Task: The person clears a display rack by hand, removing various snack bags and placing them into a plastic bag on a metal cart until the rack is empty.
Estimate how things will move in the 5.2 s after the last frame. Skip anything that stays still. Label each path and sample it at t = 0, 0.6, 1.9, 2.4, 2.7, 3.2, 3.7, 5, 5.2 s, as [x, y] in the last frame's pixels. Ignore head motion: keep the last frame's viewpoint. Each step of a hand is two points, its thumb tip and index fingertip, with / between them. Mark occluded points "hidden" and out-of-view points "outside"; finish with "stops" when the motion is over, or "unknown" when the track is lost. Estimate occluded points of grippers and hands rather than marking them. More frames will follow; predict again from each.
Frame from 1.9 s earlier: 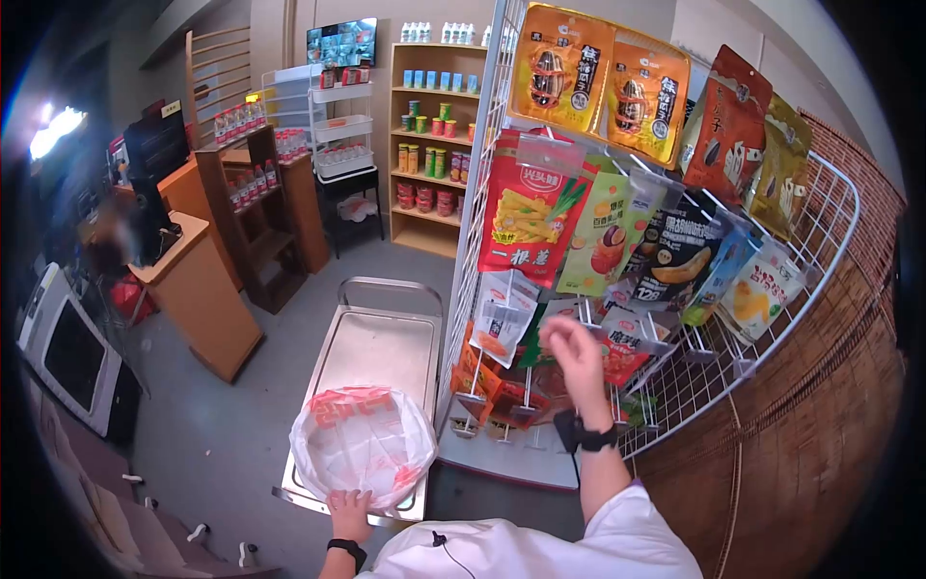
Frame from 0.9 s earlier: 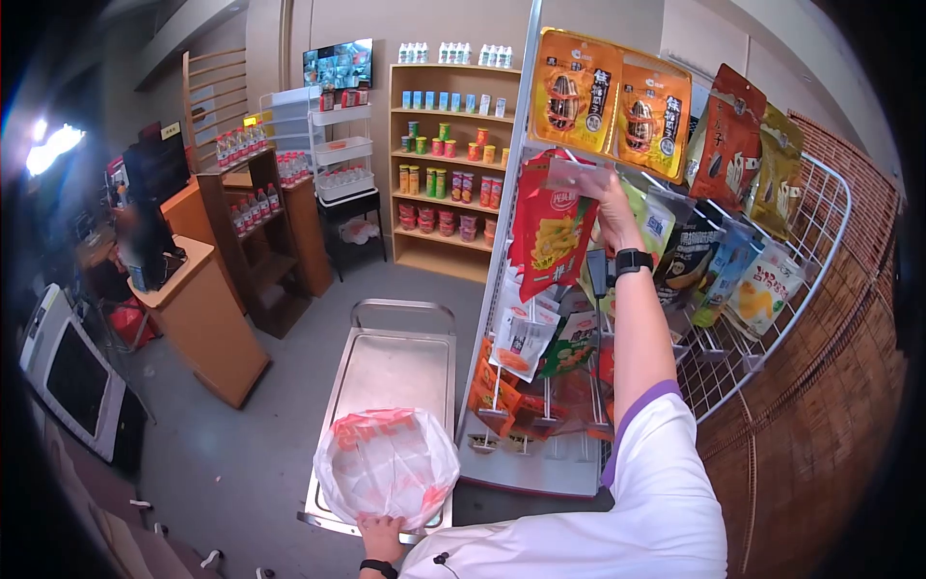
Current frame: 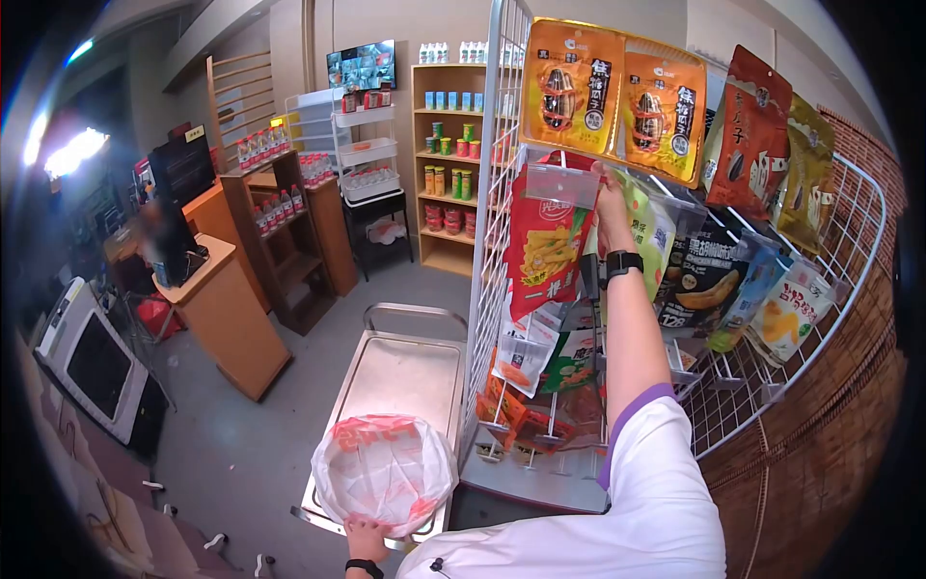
red snack bags: [550, 239] [547, 239] [543, 236] [538, 249] [537, 247] [542, 254] [545, 286] [385, 499] [379, 500]
left hand: [382, 541]/[387, 531] [382, 541]/[386, 531] [382, 541]/[389, 532] [382, 542]/[388, 530] [382, 541]/[389, 530] [382, 541]/[388, 531] [383, 539]/[388, 527] [379, 547]/[373, 525] [370, 545]/[360, 520]
right hand: [596, 163]/[587, 166] [602, 157]/[584, 160] [591, 176]/[577, 167] [632, 188]/[588, 182] [583, 212]/[575, 194] [576, 196]/[580, 186] [580, 221]/[584, 206] [374, 475]/[373, 471] [371, 475]/[371, 469]

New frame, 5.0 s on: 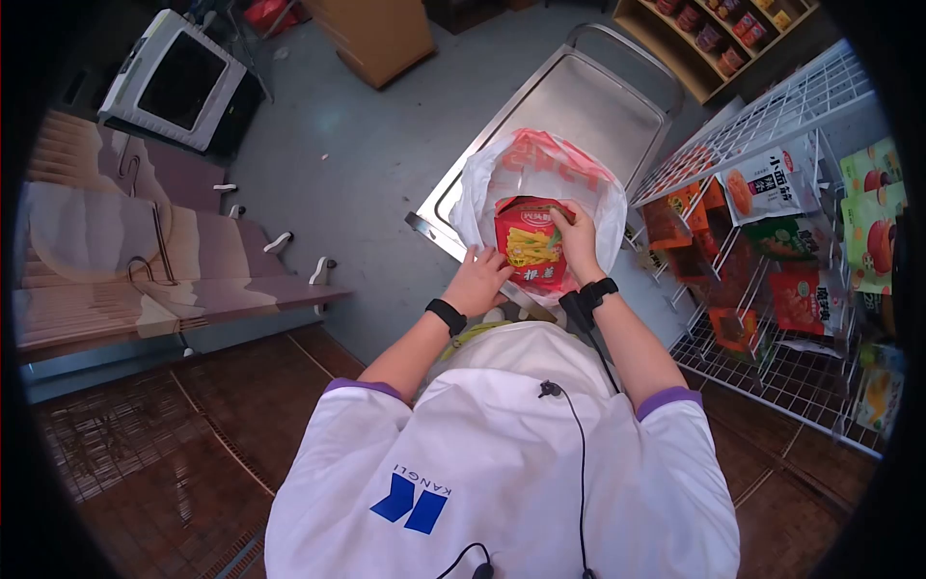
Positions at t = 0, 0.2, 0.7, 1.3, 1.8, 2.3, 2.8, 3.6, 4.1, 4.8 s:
red snack bags: [534, 242] [531, 241] [520, 199] [582, 184] [516, 226] [497, 219] [506, 215] [505, 218] [496, 220] [494, 224]
left hand: [503, 301]/[511, 271] [493, 294]/[495, 257] [547, 306]/[555, 298] [478, 218]/[476, 220] [497, 264]/[494, 256] [467, 252]/[458, 203] [482, 248]/[508, 212] [485, 208]/[492, 206] [470, 236]/[467, 238] [464, 253]/[474, 243]
right hand: [549, 210]/[548, 205] [552, 209]/[553, 202] [549, 188]/[551, 178] [616, 162]/[615, 155] [540, 245]/[536, 236] [527, 225]/[521, 214] [500, 245]/[492, 235] [588, 278]/[589, 276] [577, 271]/[574, 266] unknown

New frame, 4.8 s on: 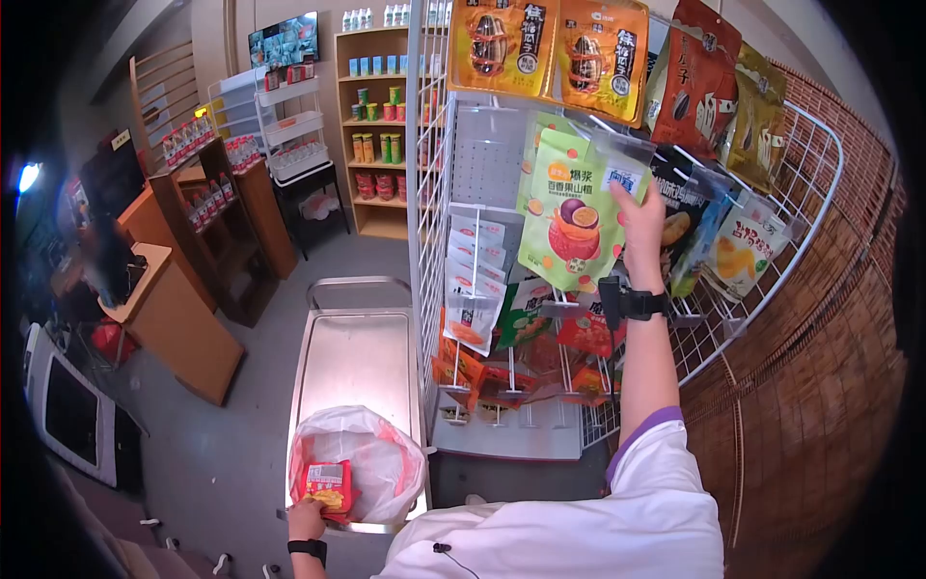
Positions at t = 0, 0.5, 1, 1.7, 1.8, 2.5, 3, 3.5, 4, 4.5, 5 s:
light green passion fruit snack bags: [579, 210] [556, 178] [549, 182] [569, 217] [578, 222] [541, 335] [349, 450] [374, 498] [371, 508] [378, 507] [379, 504]
left hand: [321, 518]/[323, 509] [320, 518]/[323, 509] [320, 517]/[325, 509] [318, 516]/[323, 508] [319, 516]/[323, 509] [319, 514]/[323, 508] [321, 514]/[323, 508] [335, 519]/[331, 499] [348, 529]/[342, 493] [341, 526]/[336, 506] [349, 465]/[346, 471]
right hand: [614, 181]/[625, 167] [588, 149]/[597, 140] [583, 148]/[592, 137] [617, 173]/[619, 164] [627, 178]/[630, 168] [583, 288]/[572, 268] [364, 457]/[362, 449] [389, 498]/[385, 493] [393, 514]/[389, 510] [414, 515]/[384, 498] [418, 507]/[385, 499]

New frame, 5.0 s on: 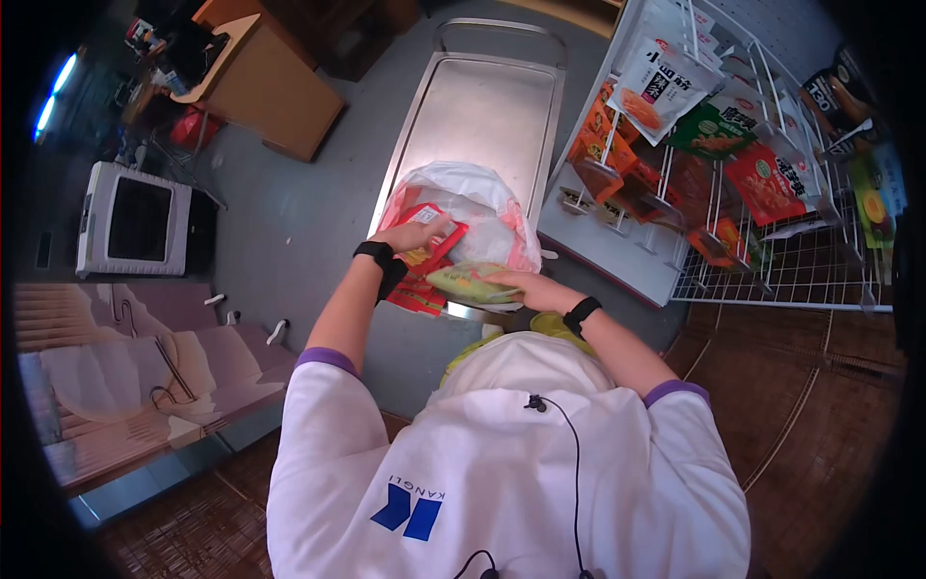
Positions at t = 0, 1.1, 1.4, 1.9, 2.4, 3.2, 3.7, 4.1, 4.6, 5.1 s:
red snack bags: [422, 253] [394, 272] [392, 276] [387, 262] [421, 270] [418, 263] [423, 263] [417, 263] [415, 265] [403, 261]
light green passion fruit snack bags: [475, 284] [485, 299] stops
black chicken breast snack bags: [839, 98] [839, 98] [839, 98] [839, 98] [839, 98] [839, 98] [843, 108] [822, 89] [843, 125] [869, 185]
left hand: [452, 227]/[444, 234] [485, 281]/[460, 265] [487, 278]/[459, 268] [478, 270]/[459, 250] [450, 238]/[441, 217] [436, 287]/[422, 269] [441, 280]/[427, 264] [440, 285]/[424, 270] [434, 287]/[421, 270] [441, 283]/[426, 268]
right hand: [516, 298]/[483, 279] [461, 230]/[442, 214] [465, 217]/[445, 194] [496, 233]/[487, 214] [679, 191]/[677, 180] [779, 167]/[782, 151] unknown

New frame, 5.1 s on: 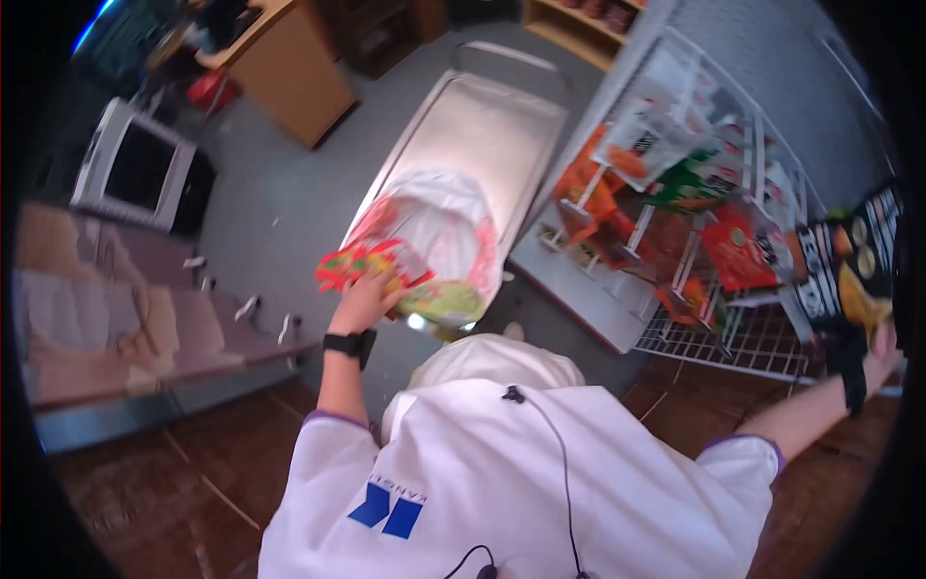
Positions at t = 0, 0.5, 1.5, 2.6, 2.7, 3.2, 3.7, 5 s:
red snack bags: [373, 265] [365, 268] [372, 272] [381, 269] [388, 272] [390, 273] [385, 272] [351, 274]
black chicken breast snack bags: [851, 268] [631, 272] [451, 295] [447, 281] [452, 284] [452, 285] [452, 283] [443, 287]
blue prune snack bags: [881, 296] [881, 296] [881, 296] [855, 260] [857, 255] [858, 261] [870, 307] [387, 211]
left hand: [403, 293]/[393, 275] [405, 295]/[394, 281] [436, 303]/[428, 280] [414, 297]/[413, 278] [424, 298]/[419, 277] [428, 291]/[417, 274] [427, 289]/[419, 272] [360, 286]/[358, 270]
right hand: [897, 294]/[891, 275] [676, 247]/[685, 230] [484, 327]/[471, 285] unknown

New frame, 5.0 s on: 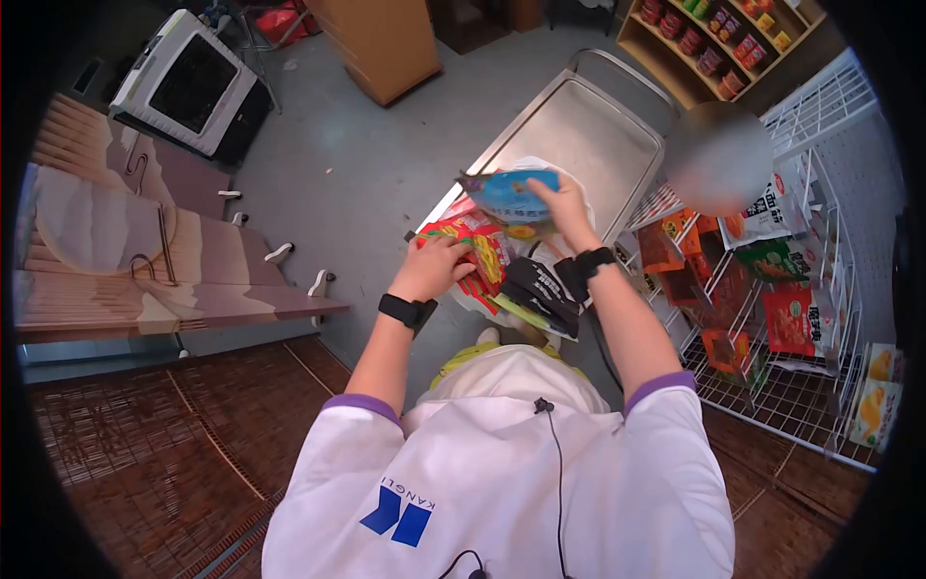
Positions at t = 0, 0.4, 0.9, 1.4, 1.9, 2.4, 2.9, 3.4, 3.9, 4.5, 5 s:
red snack bags: [472, 253] [484, 273] stops
blue prune snack bags: [514, 195] [493, 211] [504, 221] [509, 225] [523, 230] [504, 225] stops
white and yellow chicken wing snack bags: [877, 398] [877, 398] [877, 398] [877, 398] [877, 398] [877, 417] hidden hidden [836, 451] [738, 336] [593, 260]
left hand: [470, 268]/[467, 250] [473, 238]/[475, 197] [480, 265]/[498, 221] [524, 253]/[520, 217] [563, 260]/[566, 233] [544, 263]/[547, 240] [537, 262]/[542, 239] [529, 261]/[535, 239] [540, 264]/[541, 241] [509, 256]/[509, 239] [491, 267]/[489, 247]
right hand: [529, 179]/[526, 179] [497, 246]/[497, 244] [668, 298]/[668, 281] [865, 411]/[867, 404] [889, 332]/[887, 330] [890, 347]/[890, 345] unknown

